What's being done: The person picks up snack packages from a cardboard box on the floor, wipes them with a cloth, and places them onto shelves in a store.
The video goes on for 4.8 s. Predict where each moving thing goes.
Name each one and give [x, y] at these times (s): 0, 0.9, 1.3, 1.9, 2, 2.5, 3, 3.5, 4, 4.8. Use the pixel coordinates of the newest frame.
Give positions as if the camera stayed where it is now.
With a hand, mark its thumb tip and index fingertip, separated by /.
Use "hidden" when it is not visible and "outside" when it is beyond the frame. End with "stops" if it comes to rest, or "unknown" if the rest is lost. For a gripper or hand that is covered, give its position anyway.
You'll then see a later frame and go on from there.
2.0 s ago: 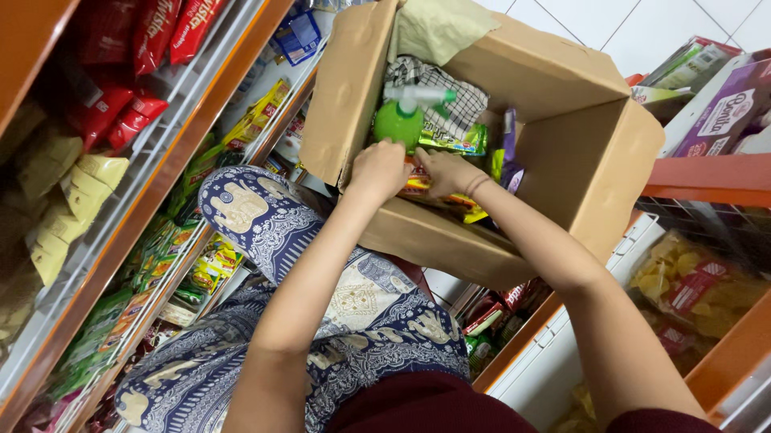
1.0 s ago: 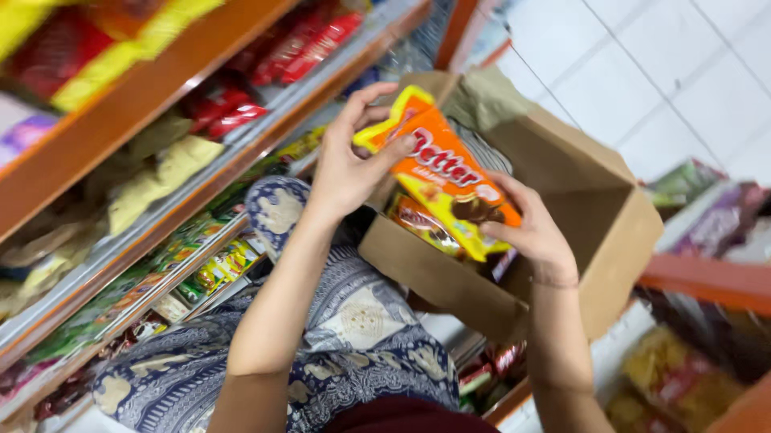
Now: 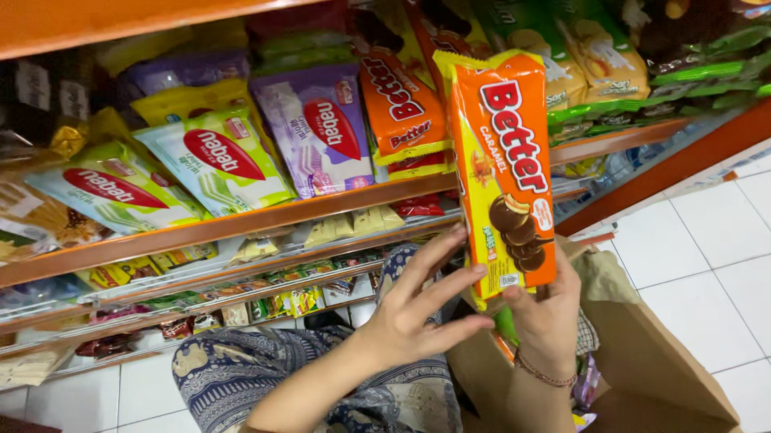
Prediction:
orange Better biscuit pack: [504, 174] [494, 214] [472, 155] [444, 82] [440, 81] [431, 82] [420, 75] hidden hidden hidden
green spray bottle: [506, 325] [506, 325] [506, 325] [506, 325] [506, 325] [506, 325] [506, 325] [511, 323] [513, 317] [523, 316]
left hand: [489, 324]/[483, 265] [428, 318]/[392, 236] [466, 282]/[437, 206] [448, 164]/[401, 107] [438, 149]/[403, 102] [425, 146]/[395, 105] [487, 272]/[480, 266] [535, 382]/[548, 383] [517, 362]/[523, 369] [544, 310]/[550, 307]
right hand: [507, 283]/[518, 232] [600, 245]/[587, 174] [470, 284]/[492, 206] [473, 139]/[483, 111] [470, 135]/[478, 110] [462, 128]/[472, 103] [529, 228]/[558, 202] [609, 356]/[616, 346] [541, 360]/[542, 348] [545, 330]/[535, 328]

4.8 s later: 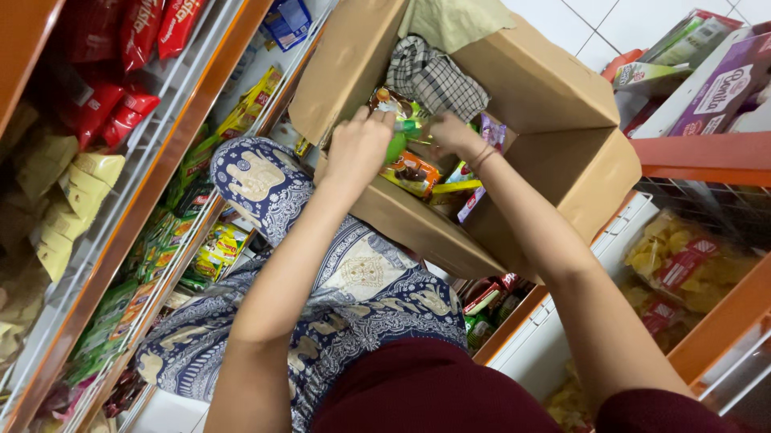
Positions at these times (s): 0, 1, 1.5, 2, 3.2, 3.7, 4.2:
pair of orange Better biscuit packs: [412, 174] [398, 159] [449, 167] [607, 74] [514, 78] [178, 273] outside
green spray bottle: [395, 140] [392, 114] [382, 119] [419, 171] hidden hidden hidden
olive green cloth: [458, 19] [458, 19] [458, 19] [458, 19] [478, 73] [311, 192] [133, 323]
left hand: [380, 130]/[383, 122] [390, 123]/[382, 107] [394, 142]/[382, 132] [408, 158]/[411, 158] [485, 127]/[485, 68] [326, 269]/[299, 229] [160, 404]/[72, 407]
right hand: [428, 133]/[421, 137] [404, 181]/[403, 158] [444, 170]/[452, 156] [590, 145]/[584, 61] [517, 104]/[483, 82] [332, 195]/[304, 152] [205, 347]/[190, 278]

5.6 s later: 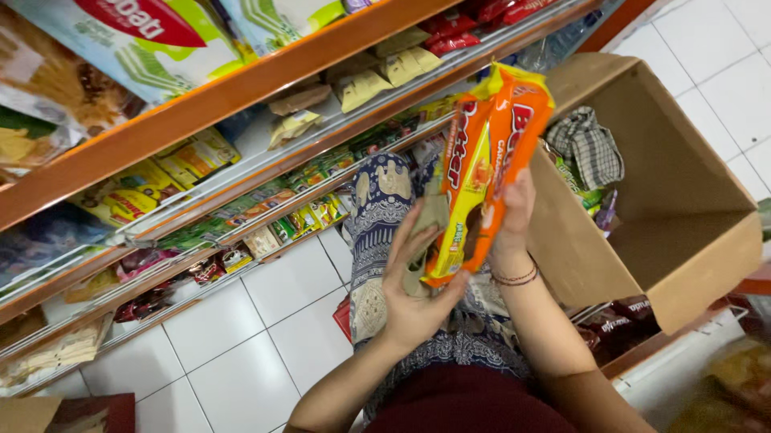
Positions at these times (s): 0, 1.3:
pair of orange Better biscuit packs: [484, 174] [566, 231]
olive green cloth: [424, 247] [616, 124]
left hand: [462, 273]/[435, 227] [602, 151]/[616, 109]
right hand: [512, 181]/[504, 136] [598, 230]/[564, 209]

